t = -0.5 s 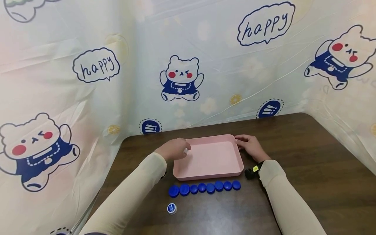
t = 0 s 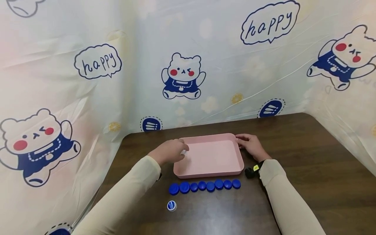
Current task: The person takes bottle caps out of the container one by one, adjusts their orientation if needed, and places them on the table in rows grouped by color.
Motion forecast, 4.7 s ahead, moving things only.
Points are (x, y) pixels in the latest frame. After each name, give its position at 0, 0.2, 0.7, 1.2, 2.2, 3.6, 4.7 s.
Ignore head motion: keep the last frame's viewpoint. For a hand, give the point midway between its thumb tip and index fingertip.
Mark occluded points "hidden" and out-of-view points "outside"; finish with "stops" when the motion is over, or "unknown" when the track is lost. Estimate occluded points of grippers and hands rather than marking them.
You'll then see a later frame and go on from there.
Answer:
white bottle cap: (183, 153) (182, 155) (178, 160) (175, 166) (177, 180) (180, 199) (181, 204)
left hand: (181, 155) (180, 157) (177, 162) (174, 168) (174, 181) (177, 200) (179, 206)

